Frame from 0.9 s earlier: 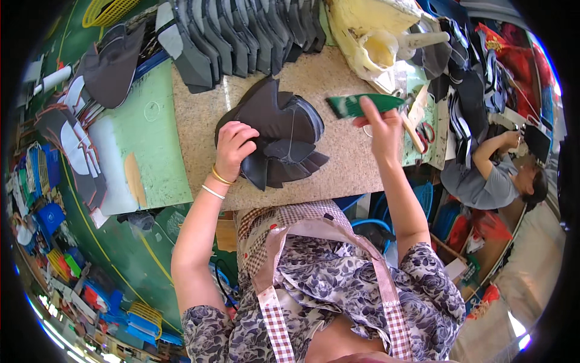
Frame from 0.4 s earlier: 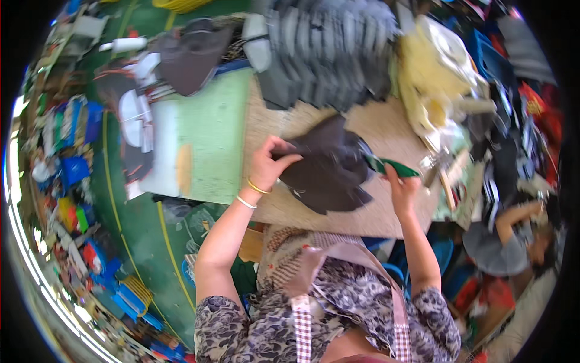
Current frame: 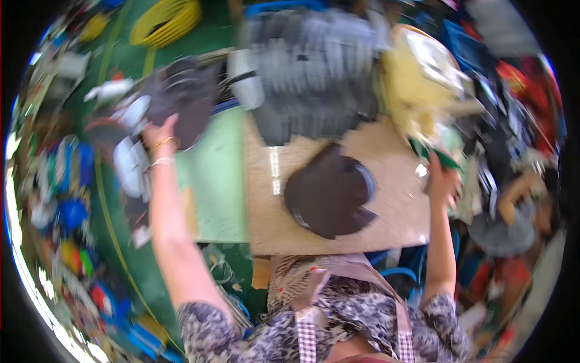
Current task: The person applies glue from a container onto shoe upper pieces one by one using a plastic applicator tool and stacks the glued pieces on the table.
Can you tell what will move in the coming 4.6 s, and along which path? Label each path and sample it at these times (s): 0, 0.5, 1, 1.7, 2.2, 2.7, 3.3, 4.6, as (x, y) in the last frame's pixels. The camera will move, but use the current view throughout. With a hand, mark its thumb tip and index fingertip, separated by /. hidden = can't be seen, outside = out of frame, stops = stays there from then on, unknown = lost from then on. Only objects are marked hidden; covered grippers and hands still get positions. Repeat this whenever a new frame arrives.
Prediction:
green plastic glue applicator: (433, 155) (440, 124) (377, 185) (365, 221) (363, 153) (403, 165) (373, 178) (398, 172)
dark brown shoe upper piece: (328, 192) (328, 192) (328, 192) (328, 192) (328, 192) (332, 194) (324, 188) (184, 121)
left hand: (165, 121)/(141, 128) (319, 194)/(301, 168) (327, 200)/(315, 170) (317, 192)/(316, 168) (316, 192)/(311, 164) (317, 196)/(314, 187) (305, 192)/(304, 193) (331, 205)/(320, 175)
right hand: (426, 151)/(429, 146) (435, 120)/(434, 124) (373, 184)/(374, 180) (361, 221)/(365, 216) (356, 161)/(356, 157) (396, 166)/(393, 165) (374, 178)/(374, 178) (404, 168)/(398, 167)

